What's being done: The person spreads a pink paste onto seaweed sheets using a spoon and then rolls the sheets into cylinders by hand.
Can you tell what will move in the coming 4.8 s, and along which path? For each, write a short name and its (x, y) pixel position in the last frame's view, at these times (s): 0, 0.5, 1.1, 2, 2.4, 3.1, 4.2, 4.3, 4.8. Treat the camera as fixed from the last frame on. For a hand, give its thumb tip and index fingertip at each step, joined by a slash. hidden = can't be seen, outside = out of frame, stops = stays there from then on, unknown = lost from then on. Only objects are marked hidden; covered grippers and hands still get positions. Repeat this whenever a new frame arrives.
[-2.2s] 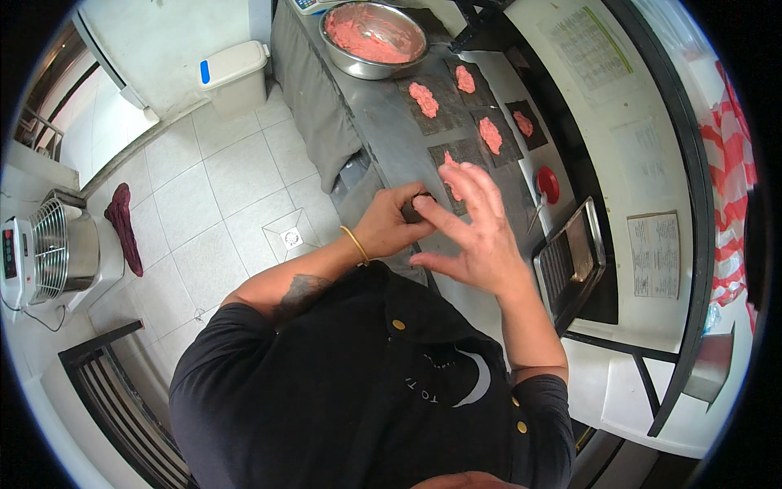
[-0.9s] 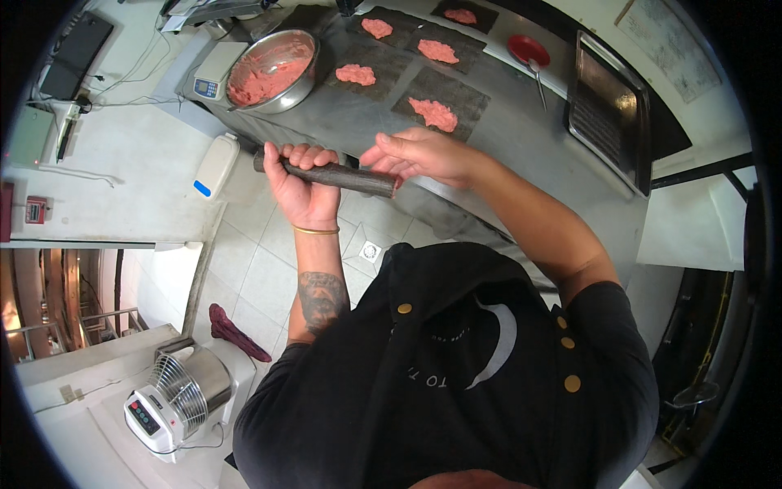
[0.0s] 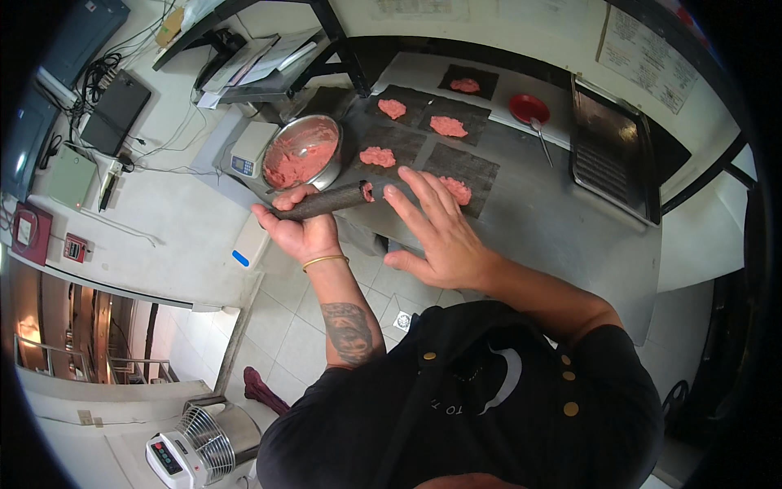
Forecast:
filled seaweed roll: (323, 202) (326, 197) (358, 209) (442, 249) (508, 272) (597, 133) (593, 140) (593, 140) (592, 149)
left hand: (248, 208)/(275, 210) (250, 203)/(276, 203) (295, 184)/(323, 188) (418, 222)/(428, 214) (489, 268)/(498, 252) (594, 122)/(593, 118) (587, 133)/(587, 132) (587, 132)/(585, 133) (586, 139)/(582, 135)
right hand: (388, 262)/(386, 190) (381, 248)/(382, 178) (401, 243)/(398, 209) (465, 281)/(463, 262) (532, 288)/(528, 277) (612, 136)/(614, 132) (606, 141)/(602, 141) (606, 140)/(602, 139) (597, 137)/(599, 138)

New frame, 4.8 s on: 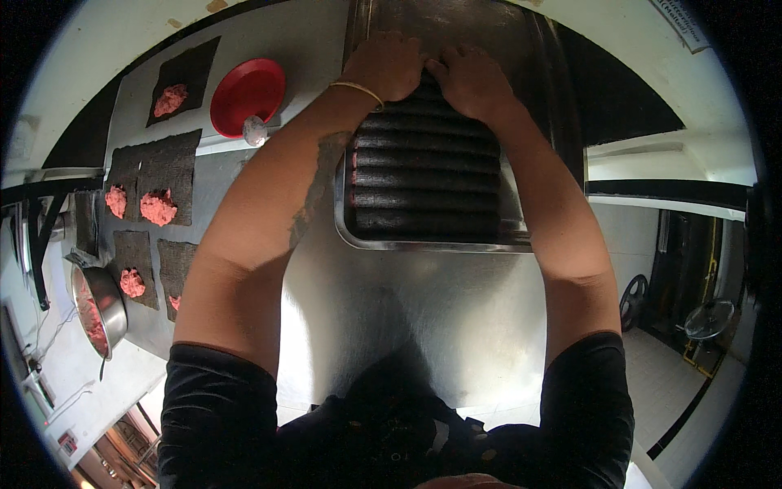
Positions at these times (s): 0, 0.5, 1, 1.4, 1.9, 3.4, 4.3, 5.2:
filled seaweed roll: (426, 83) (415, 66) hidden hidden hidden hidden hidden hidden
seaweed sheet with pink paste: (178, 271) (178, 271) (178, 271) (178, 271) (225, 290) (282, 323) (276, 335) (276, 335)
metal spoon: (259, 137) (259, 137) (259, 137) (259, 137) (259, 137) (357, 396) (296, 396) (281, 408)
left hand: (413, 64)/(407, 57) (451, 85)/(441, 50) (470, 101)/(455, 62) (172, 308)/(164, 292) (226, 337)/(210, 314) (277, 366)/(280, 359) (276, 372)/(276, 363) (273, 361)/(278, 357)
right hand: (431, 62)/(442, 55) (453, 51)/(474, 23) (443, 74)/(443, 58) (328, 279)/(317, 230) (270, 351)/(266, 324) (386, 384)/(390, 376) (348, 394)/(338, 382) (322, 399)/(318, 387)

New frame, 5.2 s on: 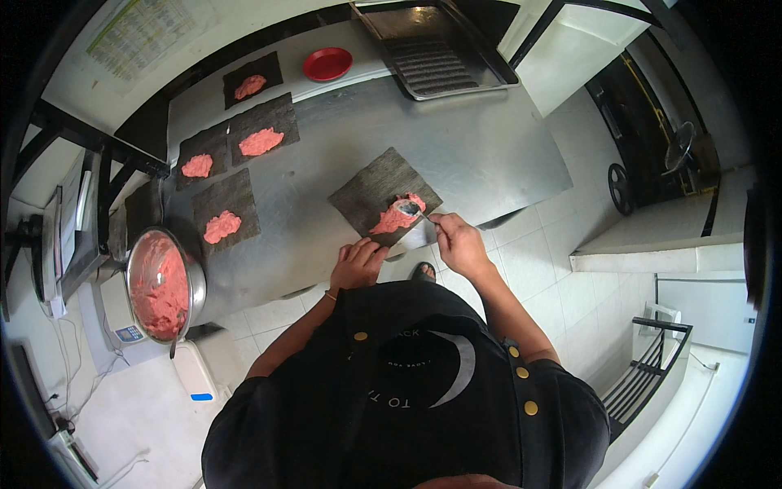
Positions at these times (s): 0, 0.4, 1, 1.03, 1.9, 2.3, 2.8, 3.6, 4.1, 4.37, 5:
metal spoon: (420, 214) (420, 215) (421, 218) (421, 217) (425, 211) (423, 222) (418, 222) (427, 215) (401, 231) (411, 219) (417, 227)
left hand: (378, 260)/(382, 250) (377, 262)/(383, 250) (378, 263)/(383, 249) (378, 263)/(383, 249) (378, 263)/(383, 249) (378, 265)/(384, 249) (377, 263)/(385, 249) (375, 265)/(379, 248) (371, 259)/(375, 240) (367, 203)/(379, 189) (364, 203)/(378, 192)
right hand: (441, 229)/(433, 218) (437, 230)/(432, 217) (437, 232)/(434, 220) (436, 232)/(434, 220) (442, 229)/(442, 220) (444, 243)/(443, 235) (439, 242)/(439, 234) (451, 231)/(451, 225) (429, 246)/(426, 239) (428, 242)/(425, 235) (437, 241)/(436, 233)

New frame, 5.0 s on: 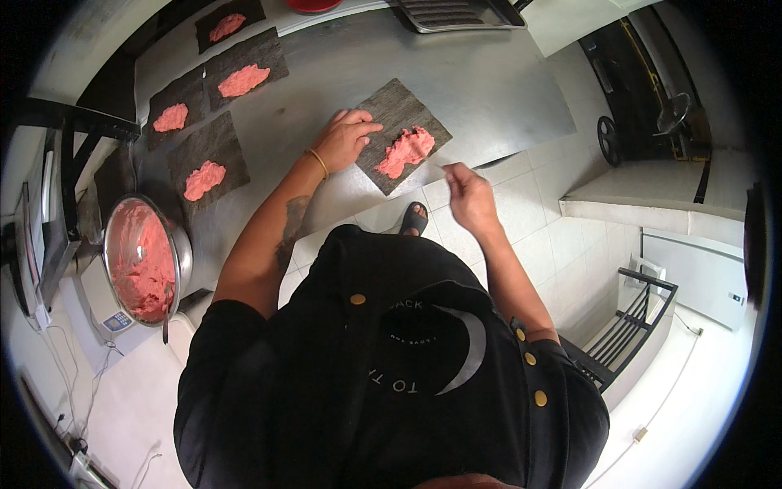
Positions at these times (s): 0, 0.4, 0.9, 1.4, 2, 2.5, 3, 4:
metal spoon: (429, 163) (428, 164) (410, 179) (434, 151) (434, 145) (454, 133) (445, 139) (409, 131)
left hand: (363, 140)/(379, 127) (363, 140)/(379, 128) (363, 136)/(377, 123) (379, 215)/(385, 192) (375, 206)/(383, 190) (374, 205)/(383, 190) (377, 207)/(383, 190) (331, 144)/(336, 124)
right hand: (447, 178)/(445, 170) (446, 178)/(444, 174) (429, 191)/(422, 183) (450, 177)/(443, 158) (452, 170)/(442, 154) (469, 158)/(459, 143) (466, 161)/(456, 144) (432, 116)/(422, 120)

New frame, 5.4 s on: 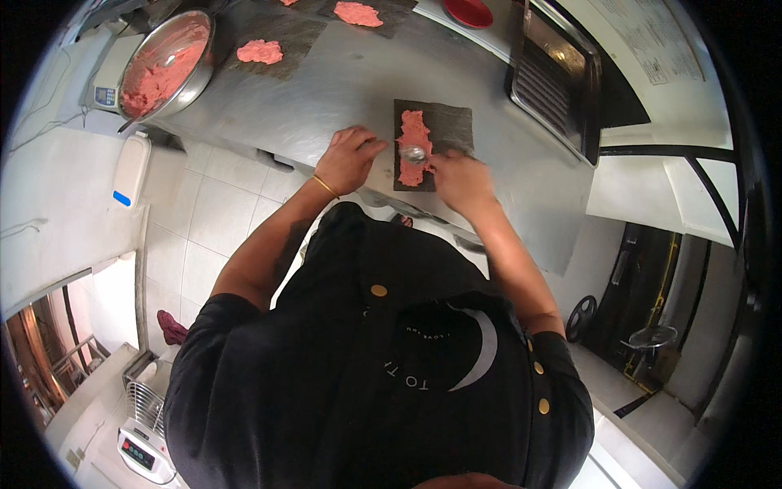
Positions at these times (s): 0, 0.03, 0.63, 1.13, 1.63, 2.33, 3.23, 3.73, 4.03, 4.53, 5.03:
metal spoon: (424, 158) (431, 156) (416, 140) (442, 160) (431, 173) (426, 166) (419, 175) (432, 156) (434, 153) (433, 176) (427, 154)
left hand: (369, 158)/(383, 146) (369, 158)/(382, 146) (367, 158)/(380, 146) (370, 171)/(392, 158) stops
right hand: (442, 170)/(437, 161) (445, 169)/(440, 161) (436, 152)/(430, 145) (459, 174)/(453, 167) (451, 185)/(442, 177) (450, 171)/(443, 167) (441, 172)/(432, 171) (452, 161)/(443, 159) (456, 159)/(449, 155) (457, 185)/(448, 181) (446, 157)/(440, 155)

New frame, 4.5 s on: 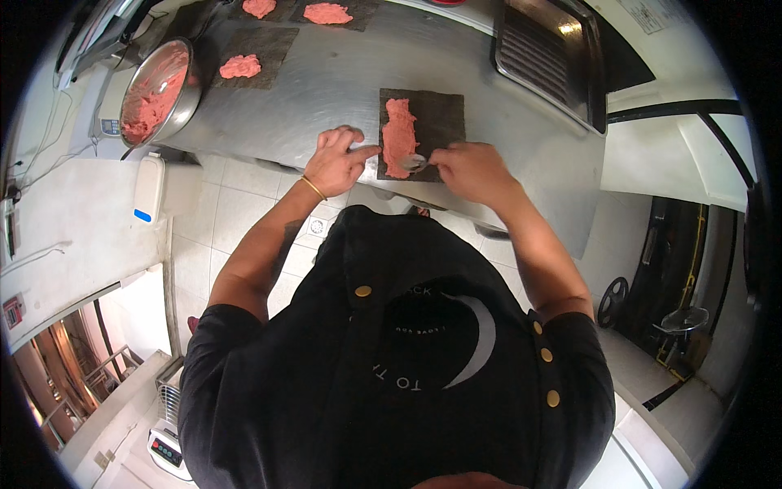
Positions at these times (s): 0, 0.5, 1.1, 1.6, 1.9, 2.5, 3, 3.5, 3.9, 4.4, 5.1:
metal spoon: (423, 163) (416, 141) (407, 131) (409, 107) (407, 107) (405, 105) (411, 124) (401, 176) (396, 177) (417, 123) (418, 126)
left hand: (359, 163)/(378, 151) (358, 164)/(377, 152) (358, 167)/(376, 153) (356, 168)/(378, 153) (357, 169)/(377, 155) (357, 170)/(377, 157) (359, 169)/(378, 153) (356, 187)/(386, 154) stops
right hand: (449, 169)/(439, 166) (436, 141)/(430, 140) (431, 138)/(421, 132) (435, 113)/(423, 107) (433, 112)/(423, 107) (430, 112)/(424, 109) (436, 154)/(424, 132) (399, 217)/(403, 191) (390, 211)/(400, 185) (412, 157)/(419, 133) (428, 147)/(423, 129)

